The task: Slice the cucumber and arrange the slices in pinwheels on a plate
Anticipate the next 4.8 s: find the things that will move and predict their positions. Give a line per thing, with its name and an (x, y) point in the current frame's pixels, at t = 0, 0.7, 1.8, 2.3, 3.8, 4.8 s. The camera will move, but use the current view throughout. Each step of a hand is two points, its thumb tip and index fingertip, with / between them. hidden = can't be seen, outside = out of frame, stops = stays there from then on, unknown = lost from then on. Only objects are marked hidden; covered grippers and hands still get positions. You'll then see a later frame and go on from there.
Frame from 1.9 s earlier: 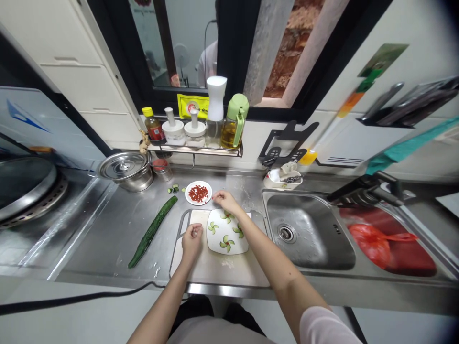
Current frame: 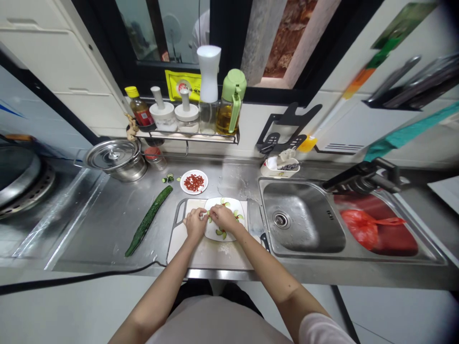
left hand: (206, 215)/(206, 212) (206, 215)/(206, 212) (206, 214)/(205, 212) (207, 214)/(206, 211) (203, 229)/(200, 223) (209, 234)/(203, 224)
right hand: (212, 214)/(211, 216) (212, 213)/(211, 216) (213, 218)/(214, 220) (213, 217)/(214, 220) (243, 237)/(245, 231) (245, 233)/(246, 229)

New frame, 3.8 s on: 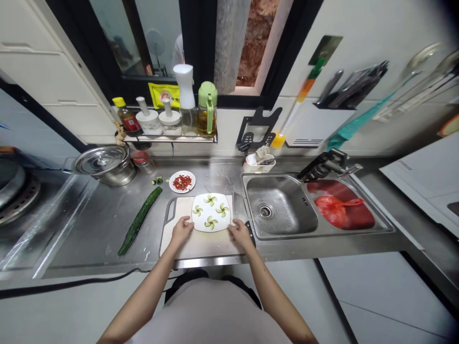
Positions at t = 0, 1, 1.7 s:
left hand: (192, 222)/(190, 218) (197, 224)/(192, 216) (200, 236)/(193, 221)

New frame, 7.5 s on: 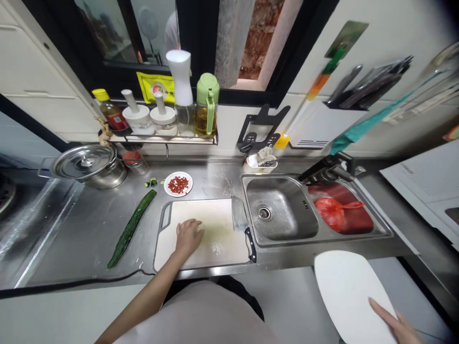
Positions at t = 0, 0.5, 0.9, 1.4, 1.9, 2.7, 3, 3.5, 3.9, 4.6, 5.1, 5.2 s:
empty white square plate: (355, 298) (300, 240) (285, 227) (237, 197) (218, 185) (216, 185) stops
left hand: (201, 229)/(201, 222) (222, 238)/(223, 233) (242, 233)/(242, 232) (225, 200)/(222, 200) (207, 194)/(204, 192) (200, 197)/(203, 196) (199, 198)/(202, 196) (200, 195)/(197, 191) (176, 197)/(175, 193) (154, 199)/(144, 193) (146, 208)/(144, 200) (149, 211)/(148, 202)
right hand: (358, 292)/(363, 285) (304, 249)/(305, 244) (285, 237)/(286, 233) (246, 201)/(248, 198) (231, 189)/(233, 190) (226, 191)/(230, 192) (226, 191)/(230, 192) (226, 189)/(231, 192) (237, 202)/(240, 206) (245, 226)/(250, 229) (245, 231)/(249, 230) (245, 232)/(250, 231)

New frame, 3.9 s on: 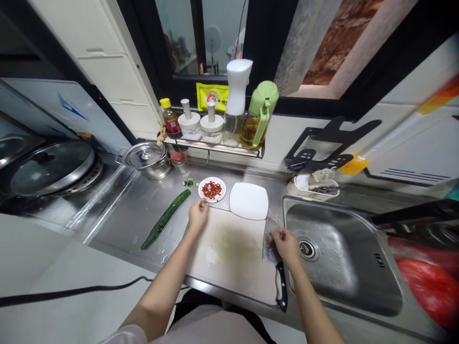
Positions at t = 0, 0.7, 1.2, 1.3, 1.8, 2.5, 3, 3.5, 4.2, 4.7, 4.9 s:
long green cucumber: (166, 218) (164, 219) (165, 214) (166, 216) (181, 237) (182, 243) stops
black-handled cleaver: (273, 255) (273, 255) (275, 258) (275, 258) (276, 265) (258, 256) (250, 255) (237, 251) (228, 246) stops
left hand: (207, 204)/(206, 199) (187, 200)/(180, 192) (178, 207)/(179, 198) (181, 210)/(182, 201) (201, 236)/(207, 226) (201, 240)/(210, 230) (209, 241)/(214, 228) (213, 245)/(222, 235) stops
right hand: (272, 228)/(274, 234) (278, 262)/(283, 268) (275, 268)/(282, 268) (276, 268)/(282, 269) (277, 279)/(281, 278) (261, 271)/(261, 271) (255, 271)/(253, 269) (244, 269)/(243, 257) (233, 270)/(230, 262) (230, 269)/(228, 260) (231, 268)/(228, 258)

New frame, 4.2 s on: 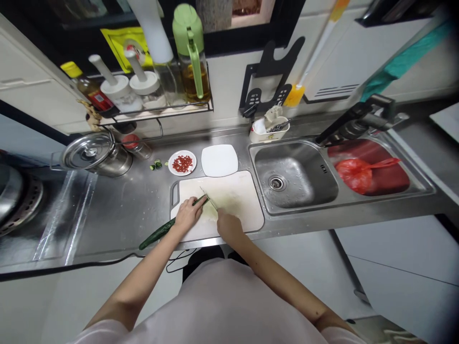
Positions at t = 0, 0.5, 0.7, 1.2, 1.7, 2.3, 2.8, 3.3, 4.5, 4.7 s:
black-handled cleaver: (212, 203) (212, 201) (211, 201) (210, 198) (209, 196) (210, 196) (210, 196) (216, 195) (226, 207) (224, 208)
left hand: (201, 207)/(206, 196) (201, 207)/(206, 197) (201, 207)/(206, 197) (201, 206)/(207, 197) (201, 206)/(207, 196) (201, 206)/(207, 196) (200, 206)/(207, 196) (200, 207)/(206, 196) (212, 199)/(210, 193) (211, 199)/(210, 197)
right hand: (222, 218)/(219, 214) (220, 218)/(217, 213) (220, 218)/(216, 212) (219, 215)/(215, 210) (218, 213)/(215, 209) (218, 213)/(215, 209) (217, 211)/(213, 207) (223, 208)/(221, 206) (228, 213)/(222, 199) (228, 213)/(221, 201)

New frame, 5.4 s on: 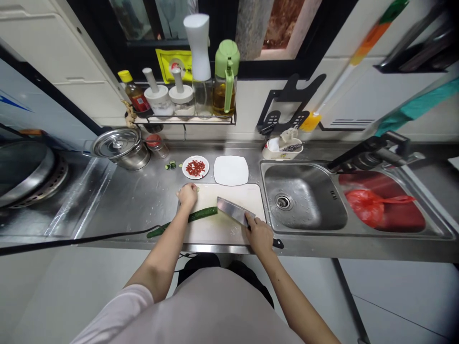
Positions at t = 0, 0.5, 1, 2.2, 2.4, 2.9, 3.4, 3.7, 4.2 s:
black-handled cleaver: (238, 214) (238, 213) (236, 211) (219, 211) (217, 210) (217, 208) (217, 206) stops
left hand: (195, 187)/(196, 189) (195, 187)/(196, 187) (198, 197)/(199, 195) (211, 207)/(214, 204) stops
right hand: (247, 225)/(246, 213) (247, 226)/(247, 214) (241, 222)/(241, 220) (224, 224)/(223, 222) (223, 224)/(222, 222) (222, 224)/(220, 220) stops

